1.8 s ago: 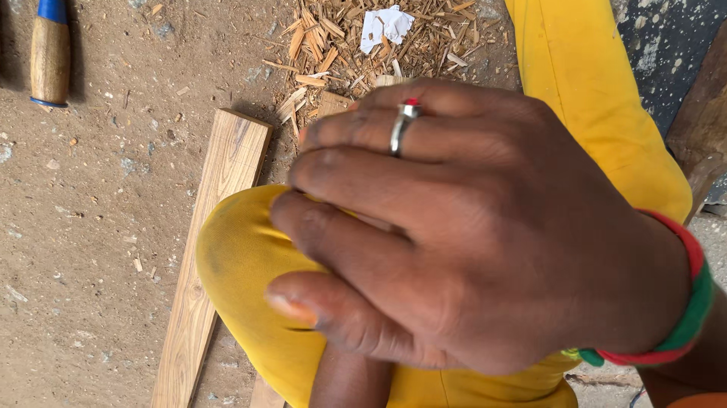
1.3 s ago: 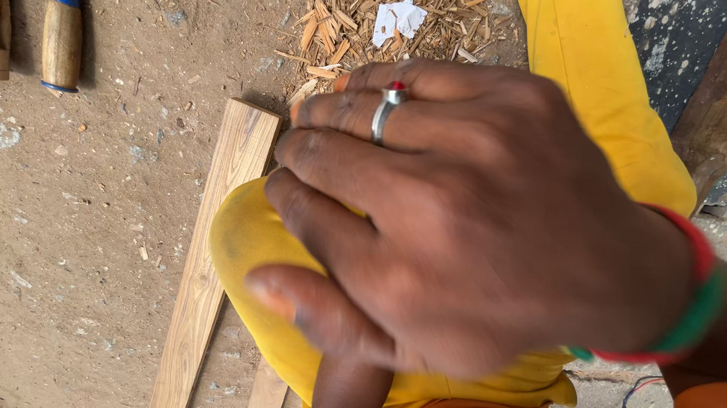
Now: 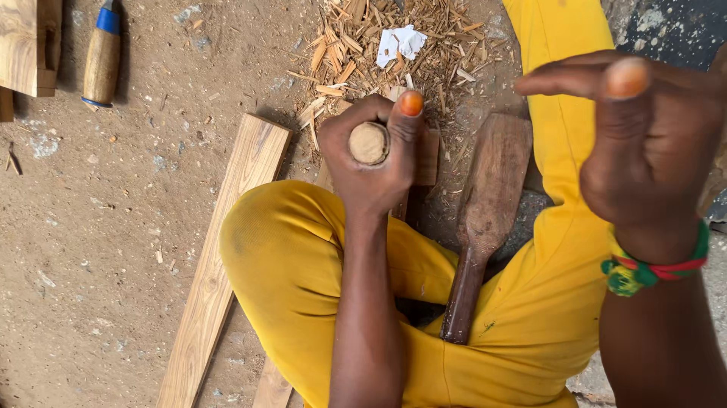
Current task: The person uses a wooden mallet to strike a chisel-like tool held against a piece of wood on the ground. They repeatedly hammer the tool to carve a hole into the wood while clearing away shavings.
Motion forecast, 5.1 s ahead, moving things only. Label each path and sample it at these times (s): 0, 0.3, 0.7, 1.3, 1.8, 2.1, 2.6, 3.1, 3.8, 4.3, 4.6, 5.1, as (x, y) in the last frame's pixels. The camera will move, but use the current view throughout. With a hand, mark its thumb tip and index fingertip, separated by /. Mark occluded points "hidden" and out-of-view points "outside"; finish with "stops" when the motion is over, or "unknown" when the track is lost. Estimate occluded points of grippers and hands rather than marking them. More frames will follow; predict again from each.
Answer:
wide chisel with wooden handle: (369, 143) (377, 143) (383, 146) hidden hidden hidden (378, 149) (381, 146) (397, 133) (408, 124) (414, 119) (410, 146)
left hand: (417, 112)/(411, 144) (420, 98)/(411, 141) (420, 97)/(413, 136) (440, 122)/(427, 128) (443, 134)/(433, 117) (461, 117)/(439, 112) (420, 106)/(410, 141) (420, 108)/(414, 135) (450, 107)/(439, 124) (455, 110)/(440, 117) (459, 105)/(440, 122) (457, 131)/(437, 121)
right hand: (610, 102)/(530, 103) (579, 127)/(525, 126) (453, 132)/(438, 115) (311, 160)/(362, 141) (300, 118)/(325, 117) (401, 123)/(395, 102) (605, 139)/(544, 127) (457, 154)/(422, 105) (338, 139)/(336, 96) (349, 94)/(348, 54) (481, 124)/(451, 65) (454, 153)/(427, 91)

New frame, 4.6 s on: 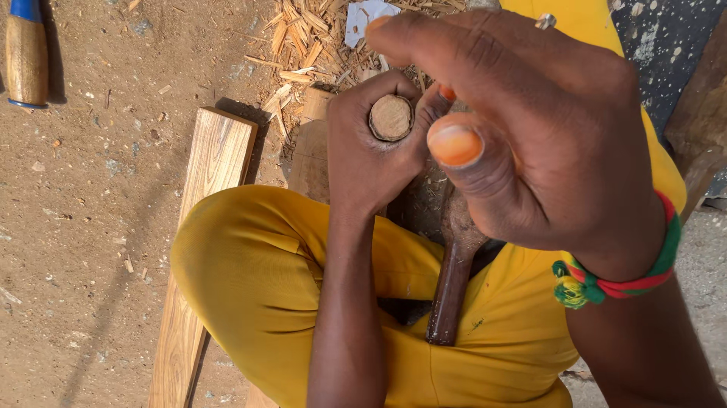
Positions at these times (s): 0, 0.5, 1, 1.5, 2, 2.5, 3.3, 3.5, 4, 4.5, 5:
wide chisel with wooden handle: (390, 118) (386, 148) (399, 169) (417, 196) (498, 221) (456, 214) (360, 194) (365, 187) (362, 191) (359, 195) (355, 199)
left hand: (441, 101)/(419, 120) (439, 129)/(416, 118) (436, 139)/(411, 113) (496, 149)/(455, 183) (553, 291)/(533, 280) (539, 252)/(509, 232) (400, 173)/(386, 203) (404, 168)/(389, 199) (412, 150)/(400, 169) (343, 134)/(363, 150) (388, 185)/(380, 210)
right hand: (467, 159)/(427, 68) (435, 191)/(399, 102) (272, 132)/(269, 66) (528, 112)/(481, 111) (560, 260)/(509, 187) (464, 177)/(410, 170) (355, 304)/(371, 273) (222, 294)/(243, 235) (192, 224)/(265, 173) (320, 230)/(344, 203) (356, 374)/(372, 375)

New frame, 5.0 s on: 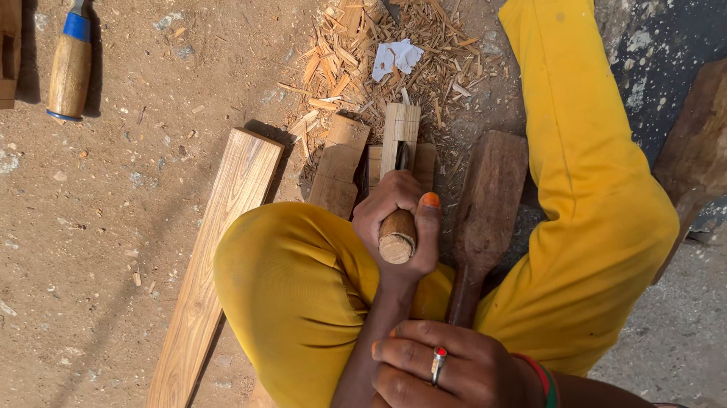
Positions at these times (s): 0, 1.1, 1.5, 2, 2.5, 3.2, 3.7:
wide chisel with wooden handle: (399, 206) (474, 234) (503, 245) (539, 252) (436, 198) (603, 251) (536, 227)
left hand: (431, 195)/(420, 218) (440, 159)/(439, 163) (552, 270)/(533, 261) (621, 299)/(610, 297) (486, 182)/(466, 197) (660, 300)/(638, 329) (624, 269)/(608, 273)
right hand: (392, 375)/(407, 376) (284, 200)/(324, 166) (522, 235)/(525, 196) (542, 209)/(481, 220) (460, 222)/(469, 206) (533, 169)/(499, 179) (537, 177)/(484, 196)

